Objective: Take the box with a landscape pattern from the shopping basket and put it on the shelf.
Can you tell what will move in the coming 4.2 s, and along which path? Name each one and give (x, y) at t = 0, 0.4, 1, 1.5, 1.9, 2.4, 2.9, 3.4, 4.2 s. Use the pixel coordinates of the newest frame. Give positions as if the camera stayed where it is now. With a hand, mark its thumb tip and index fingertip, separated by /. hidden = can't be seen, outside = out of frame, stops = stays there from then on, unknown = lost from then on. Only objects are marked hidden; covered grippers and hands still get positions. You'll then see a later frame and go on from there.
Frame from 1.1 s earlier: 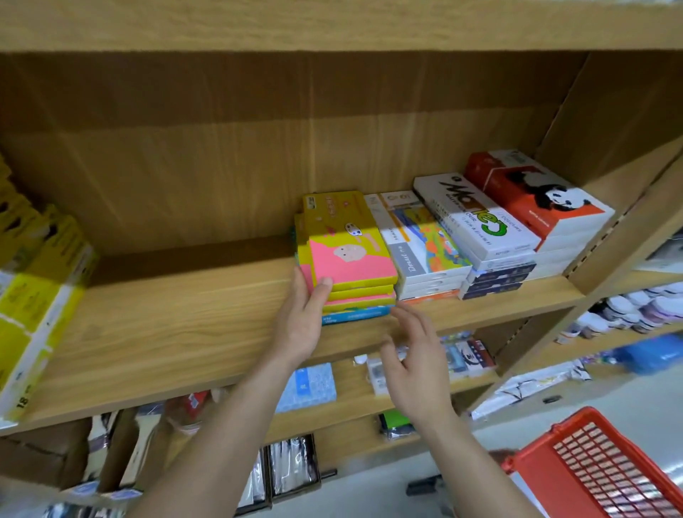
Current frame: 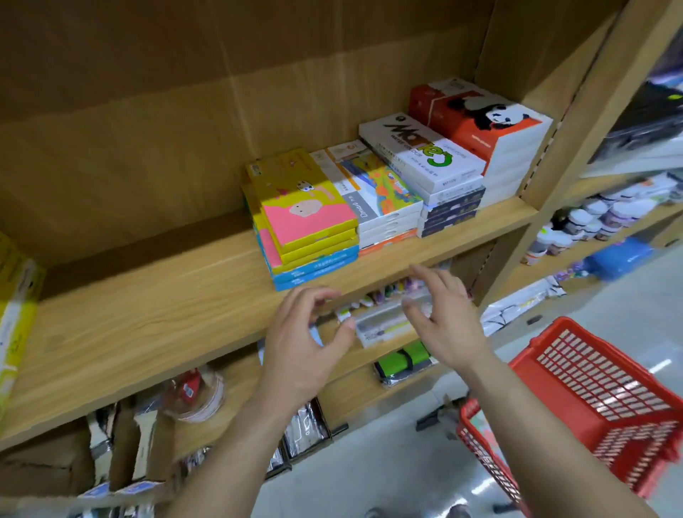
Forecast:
box with colorful landscape pattern: (488, 436) (488, 436) (500, 441) (506, 438) (560, 422) (580, 374) (405, 314) (192, 325) (174, 279)
left hand: (348, 319)/(341, 296) (496, 378)/(487, 366) (501, 382)/(497, 377) (499, 381)/(496, 380) (500, 397)/(482, 379) (555, 356)/(537, 353) (358, 346)/(351, 324) (149, 380)/(107, 358) (134, 332)/(103, 296)
right hand: (404, 298)/(410, 268) (600, 410)/(610, 405) (537, 424)/(545, 424) (536, 416)/(551, 428) (600, 396)/(617, 414) (645, 334)/(653, 336) (465, 342)/(468, 297) (228, 332)/(237, 279) (167, 312)/(195, 266)

